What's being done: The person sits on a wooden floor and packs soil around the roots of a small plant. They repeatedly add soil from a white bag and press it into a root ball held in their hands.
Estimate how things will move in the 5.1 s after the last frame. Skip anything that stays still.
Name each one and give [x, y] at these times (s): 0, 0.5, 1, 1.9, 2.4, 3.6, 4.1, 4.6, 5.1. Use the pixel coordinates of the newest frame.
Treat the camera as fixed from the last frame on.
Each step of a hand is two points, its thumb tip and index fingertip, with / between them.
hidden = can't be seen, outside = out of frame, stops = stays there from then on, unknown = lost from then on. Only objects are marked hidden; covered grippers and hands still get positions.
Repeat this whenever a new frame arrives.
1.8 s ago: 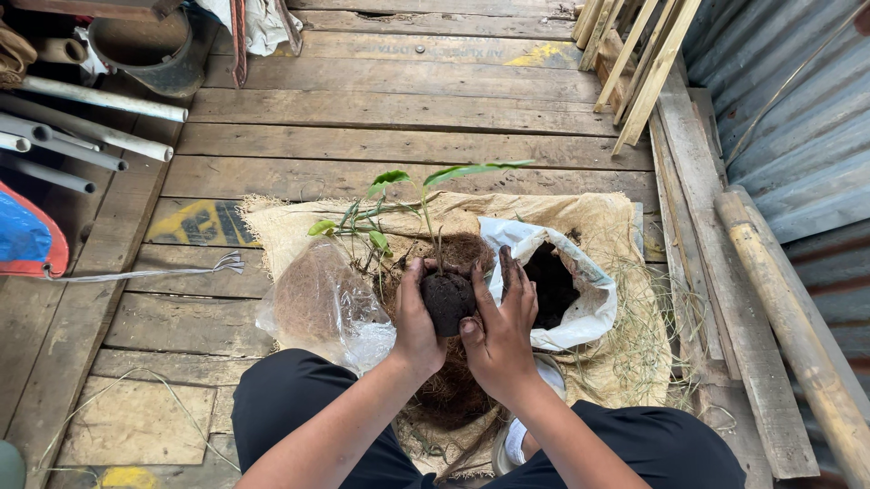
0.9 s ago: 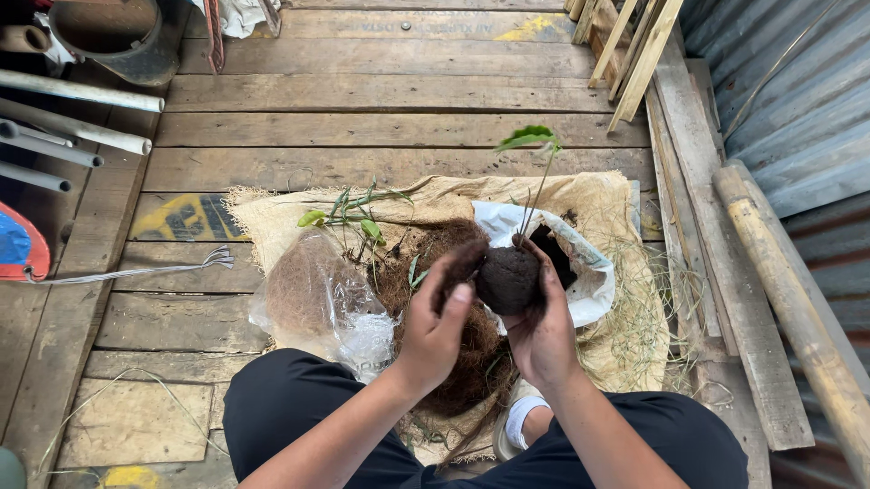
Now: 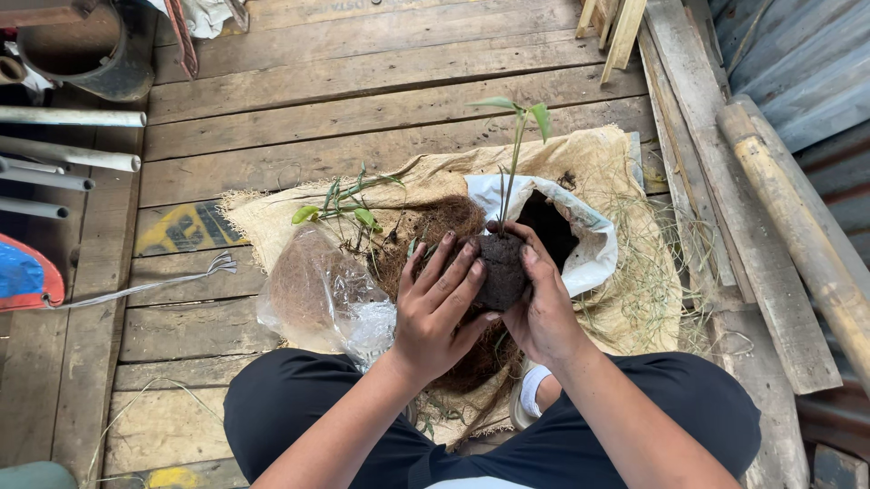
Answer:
seedling with dark soil root ball: [498, 270] [500, 280] [499, 288] [487, 303] [485, 288] [469, 238] [476, 246] [479, 272] [473, 289]
left hand: [497, 311]/[482, 265] [499, 317]/[489, 279] [500, 325]/[491, 293] [499, 340]/[491, 299] [498, 326]/[489, 283] [478, 297]/[456, 219] [461, 305]/[458, 229] [487, 338]/[456, 253] [478, 328]/[468, 290]
right hand: [530, 244]/[498, 226] [515, 260]/[501, 244] [528, 269]/[498, 253] [523, 274]/[492, 242] [508, 272]/[486, 249] [495, 226]/[483, 190] [471, 249]/[473, 209] [501, 261]/[479, 230] [511, 282]/[469, 247]

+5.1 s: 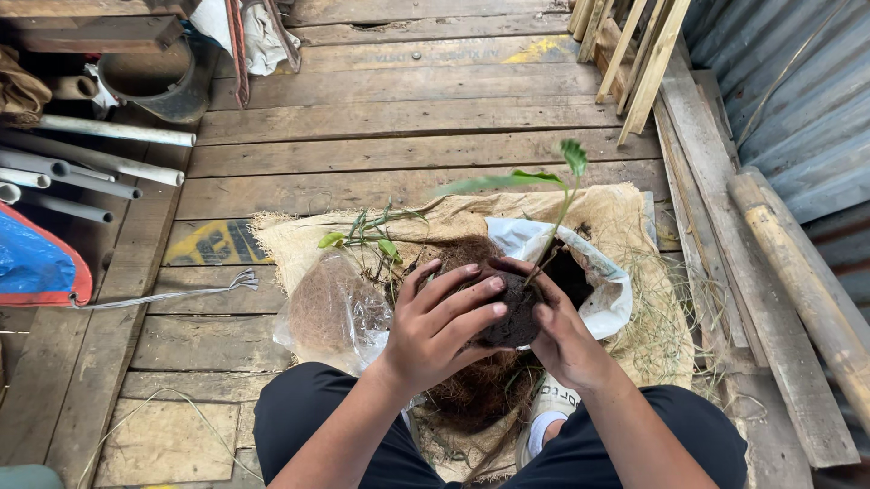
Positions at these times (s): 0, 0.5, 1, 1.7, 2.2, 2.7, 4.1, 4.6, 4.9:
seedling with dark soil root ball: [506, 308] [507, 320] [506, 319] [505, 303] [503, 302] [507, 301] [514, 320] stops
left hand: [507, 348]/[503, 308] [508, 358]/[505, 302] [512, 359]/[507, 314] [514, 341]/[503, 273] [495, 334]/[491, 269] [499, 347]/[495, 270] [512, 368]/[506, 304] [518, 368]/[513, 320] [514, 368]/[509, 323]
right hand: [546, 304]/[502, 268] [533, 302]/[501, 280] [521, 318]/[498, 280] [523, 311]/[509, 260] [513, 333]/[512, 258] [527, 313]/[507, 263] [524, 337]/[505, 280] [519, 341]/[509, 290] [536, 323]/[511, 290]

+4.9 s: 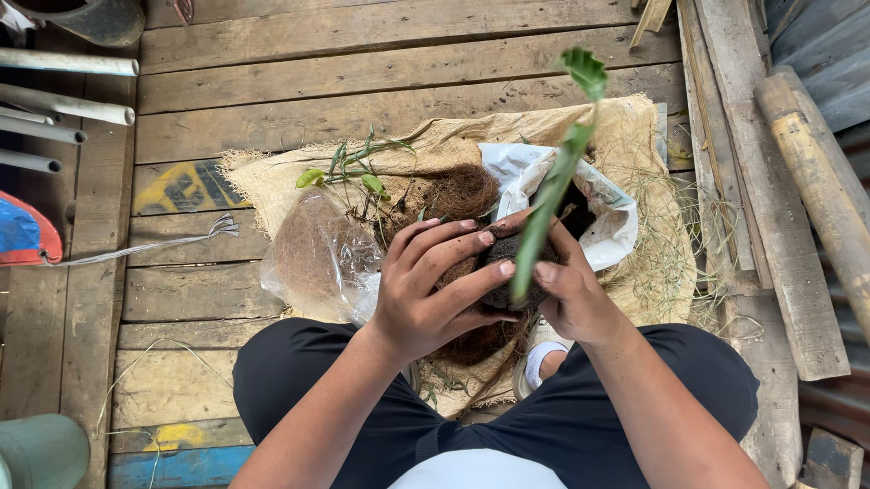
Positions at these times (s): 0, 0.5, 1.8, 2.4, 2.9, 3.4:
seedling with dark soil root ball: [514, 272] [512, 260] [499, 257] [500, 253] [503, 255] [478, 260]
left hand: [512, 319]/[506, 273] [517, 310]/[506, 241] [504, 308]/[491, 230] [500, 302]/[499, 232] [520, 334]/[473, 227] [513, 316]/[447, 208]
right hand: [538, 271]/[509, 231] [543, 257]/[516, 211] [509, 273]/[498, 210] [492, 285]/[499, 212] [516, 257]/[498, 215] [518, 255]/[490, 217]

